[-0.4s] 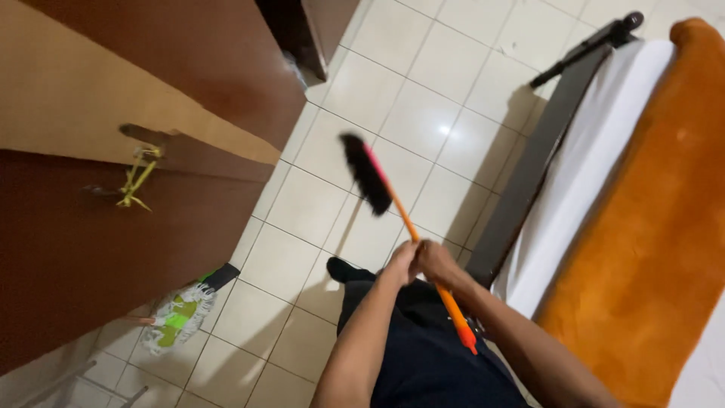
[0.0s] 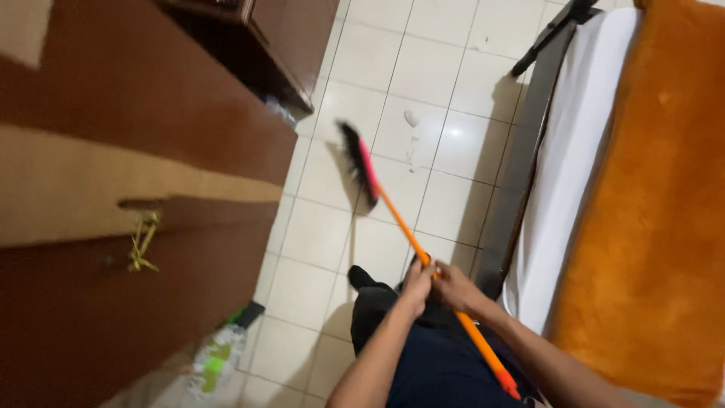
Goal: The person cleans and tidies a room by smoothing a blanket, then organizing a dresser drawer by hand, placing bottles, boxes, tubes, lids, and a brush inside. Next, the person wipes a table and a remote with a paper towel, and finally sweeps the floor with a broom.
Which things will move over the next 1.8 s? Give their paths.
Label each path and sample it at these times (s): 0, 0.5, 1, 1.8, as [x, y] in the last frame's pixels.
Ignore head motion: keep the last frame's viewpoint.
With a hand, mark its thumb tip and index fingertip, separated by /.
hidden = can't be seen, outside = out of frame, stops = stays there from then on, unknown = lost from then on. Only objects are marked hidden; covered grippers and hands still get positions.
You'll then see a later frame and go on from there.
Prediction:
broom with orange handle and black bristles: [399, 220] [384, 231] [422, 164] [421, 318]
left hand: [432, 262]/[434, 260] [402, 246]/[407, 252] [428, 198]/[425, 207] [407, 331]/[399, 337]
right hand: [431, 274]/[426, 268] [401, 259]/[400, 259] [421, 209]/[421, 206] [408, 305]/[400, 311]

